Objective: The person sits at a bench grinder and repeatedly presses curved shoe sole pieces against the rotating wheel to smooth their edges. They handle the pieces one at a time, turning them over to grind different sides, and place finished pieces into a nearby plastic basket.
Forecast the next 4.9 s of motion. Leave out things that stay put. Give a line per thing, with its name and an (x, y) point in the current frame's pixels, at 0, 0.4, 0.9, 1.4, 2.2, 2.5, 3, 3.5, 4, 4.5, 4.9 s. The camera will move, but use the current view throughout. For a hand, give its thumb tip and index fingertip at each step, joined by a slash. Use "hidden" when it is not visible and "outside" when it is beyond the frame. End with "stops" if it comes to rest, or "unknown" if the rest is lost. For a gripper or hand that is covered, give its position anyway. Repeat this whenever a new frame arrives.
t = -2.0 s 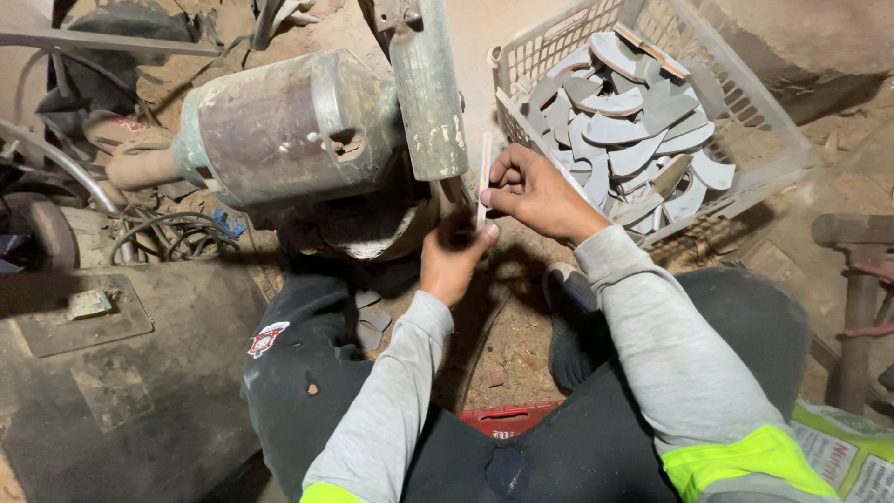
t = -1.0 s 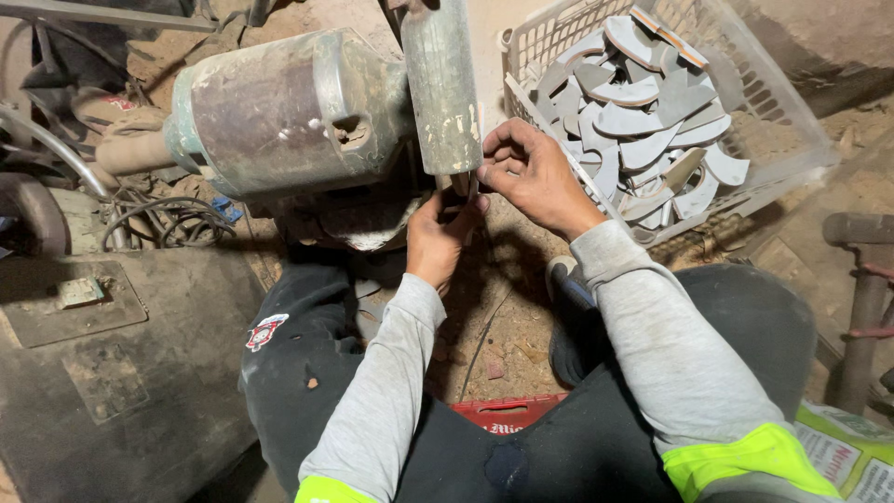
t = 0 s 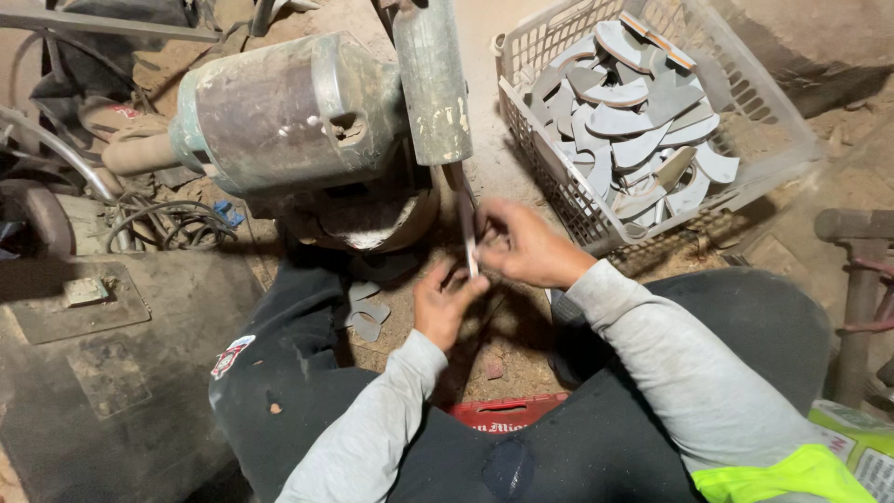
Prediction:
curved grey sole piece: (468, 235) (484, 195) (472, 193) (468, 201) (486, 183) (471, 204) (487, 199) (469, 232) (471, 212) (489, 187) (476, 168)
left hand: (486, 280)/(466, 253) (490, 245)/(456, 217) (484, 213)/(476, 199) (474, 222)/(473, 202) (487, 241)/(461, 205) (484, 245)/(472, 210) (481, 256)/(448, 218) (478, 285)/(462, 247) (481, 260)/(464, 221) (490, 247)/(459, 209) (478, 218)/(469, 189)
right hand: (481, 254)/(482, 239) (491, 224)/(495, 201) (479, 185)/(480, 153) (479, 190)/(479, 160) (488, 216)/(490, 185) (480, 205)/(476, 174) (486, 231)/(483, 188) (473, 256)/(474, 228) (481, 225)/(485, 203) (490, 221)/(494, 197) (483, 192)/(486, 169)

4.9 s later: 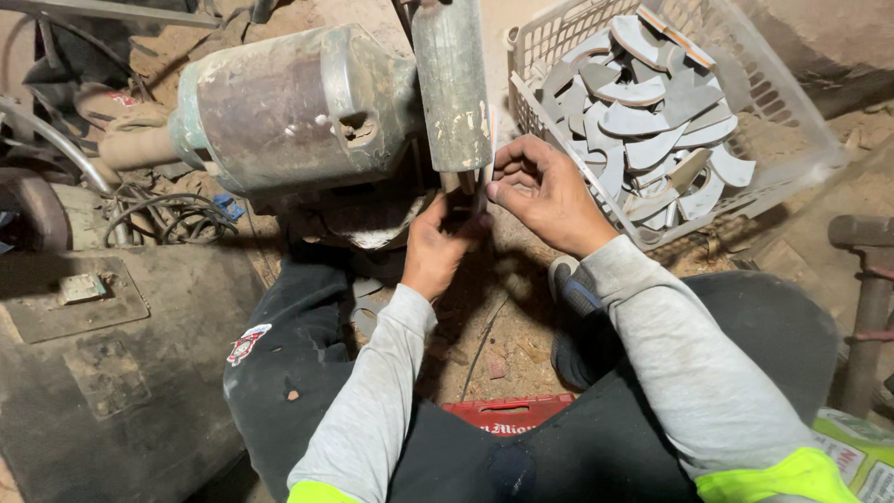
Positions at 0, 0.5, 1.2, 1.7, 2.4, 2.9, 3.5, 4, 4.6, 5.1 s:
curved grey sole piece: (486, 168) (481, 191) (488, 237) (490, 187) (478, 192) (504, 226) (485, 180) (481, 196) (493, 170) (483, 194)
left hand: (487, 220)/(478, 189) (488, 214)/(482, 196) (467, 279)/(447, 234) (497, 245)/(477, 213) (481, 218)/(479, 199) (491, 254)/(512, 256) (487, 234)/(484, 208) (483, 239)/(484, 213) (494, 235)/(488, 208) (488, 233)/(487, 213)
right hand: (492, 193)/(496, 170) (490, 182)/(494, 159) (507, 260)/(494, 231) (500, 211)/(498, 184) (488, 175)/(487, 151) (531, 206)/(546, 187) (491, 188)/(493, 156) stops

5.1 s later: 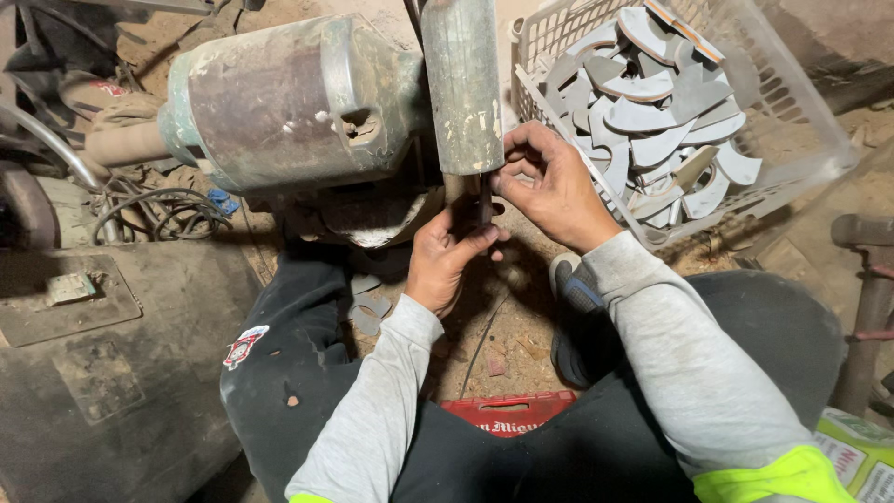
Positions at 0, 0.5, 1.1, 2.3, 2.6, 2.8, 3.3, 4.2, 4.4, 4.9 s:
curved grey sole piece: (486, 191) (479, 219) (492, 190) (484, 216) (481, 238) (489, 213) (481, 233) (503, 229) (504, 220) (479, 236)
left hand: (491, 232)/(490, 211) (483, 259)/(487, 241) (497, 240)/(491, 220) (490, 260)/(488, 236) (499, 285)/(475, 265) (505, 265)/(476, 229) (489, 271)/(489, 263) (534, 282)/(490, 266) (533, 277)/(490, 264) (484, 265)/(476, 236)
right hand: (496, 182)/(499, 151) (497, 212)/(490, 195) (496, 192)/(502, 172) (494, 200)/(492, 189) (491, 243)/(490, 223) (496, 212)/(496, 193) (498, 214)/(492, 203) (516, 227)/(511, 211) (516, 223)/(515, 205) (488, 203)/(491, 196)

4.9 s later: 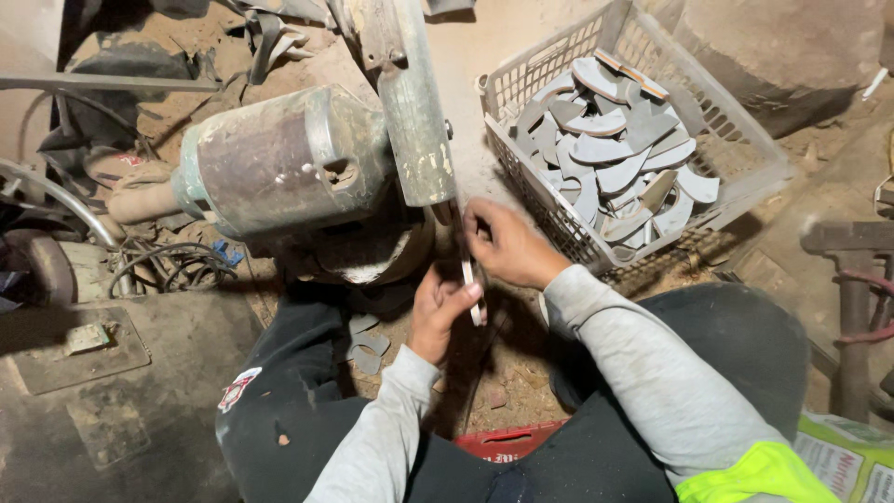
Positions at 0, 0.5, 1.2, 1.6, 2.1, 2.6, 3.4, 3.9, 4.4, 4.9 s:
curved grey sole piece: (468, 268) (595, 179) (583, 158) stops
curved grey sole piece: (367, 342) (367, 342) (367, 342) (350, 329) (489, 287) (532, 232) (503, 205) (503, 238) (501, 208) (500, 250)
left hand: (472, 293)/(464, 268) (458, 315)/(435, 300) (386, 355)/(386, 327) (383, 336)/(387, 321) (475, 244)/(490, 245) (510, 290)/(510, 277) (545, 257)/(552, 267) (533, 284)/(527, 283) (545, 257)/(552, 264) (538, 291)/(528, 294)
right hand: (470, 236)/(473, 228) (590, 151)/(600, 162) (553, 208)/(564, 179) (555, 210)/(569, 183) (508, 291)/(509, 257) (510, 211)/(515, 204) (480, 190)/(485, 178) (498, 215)/(497, 195) (476, 184)/(485, 178) (487, 229)/(487, 214)

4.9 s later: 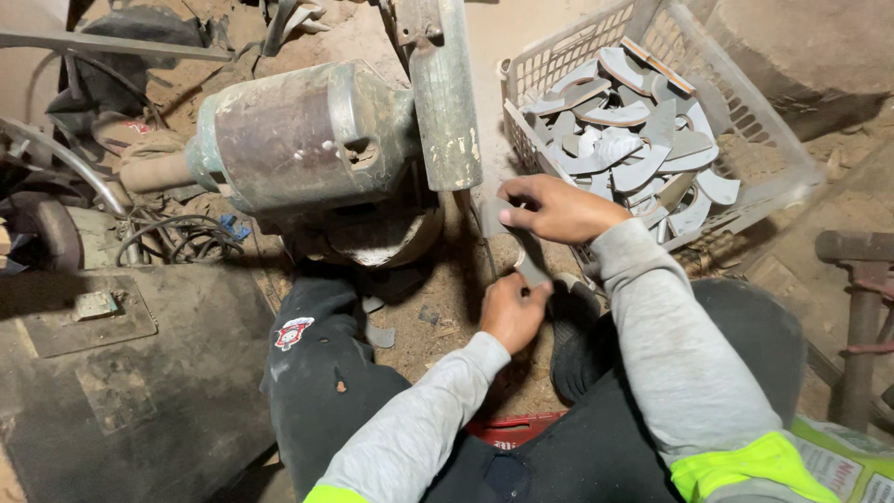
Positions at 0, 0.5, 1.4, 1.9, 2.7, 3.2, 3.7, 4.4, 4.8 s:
curved grey sole piece: (520, 240) (524, 238) (524, 184) (496, 185) (491, 156) (486, 174) (513, 205) (506, 206) (507, 244)
left hand: (546, 283)/(536, 285) (547, 262)/(522, 243) (576, 219)/(583, 200) (539, 242)/(552, 225) (498, 216)/(502, 219) (513, 235)/(522, 234) (529, 259)/(521, 261) (508, 253)/(497, 238) (505, 245)/(494, 246)
right hand: (500, 217)/(501, 202) (505, 206)/(519, 209) (497, 186)/(508, 181) (495, 185)/(512, 182) (493, 150)/(499, 149) (491, 175)/(497, 172) (515, 189)/(526, 210) (518, 179)/(514, 190) (525, 256)/(523, 235)

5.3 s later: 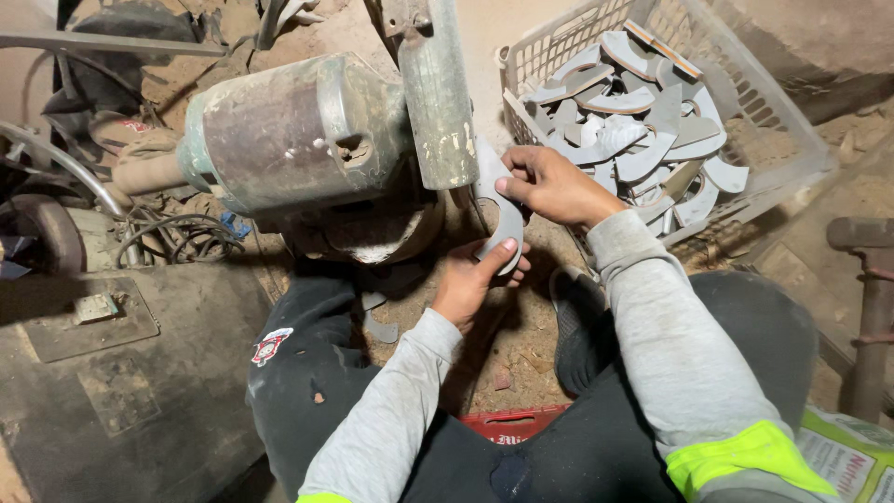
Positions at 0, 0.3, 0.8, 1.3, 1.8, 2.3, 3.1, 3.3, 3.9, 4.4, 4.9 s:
curved grey sole piece: (503, 208) (501, 203) (498, 203) (504, 227) (495, 196) (531, 219) (528, 205) (527, 204) (514, 210) (506, 217) (499, 221)
left hand: (510, 244)/(523, 248) (501, 236)/(514, 243) (498, 238)/(513, 246) (509, 266)/(516, 270) (497, 235)/(509, 238) (563, 262)/(568, 271) (584, 242)/(583, 264) (586, 239)/(584, 263) (519, 243)/(538, 251) (513, 254)/(522, 258) (527, 260)/(521, 237)
right hand: (498, 186)/(500, 185) (493, 179)/(496, 181) (491, 179)/(495, 182) (491, 200)/(510, 201) (487, 169)/(493, 172) (506, 195)/(514, 202) (503, 183)/(510, 182) (504, 182)/(512, 179) (499, 167)/(506, 175) (493, 169)/(503, 164) (496, 186)/(515, 191)

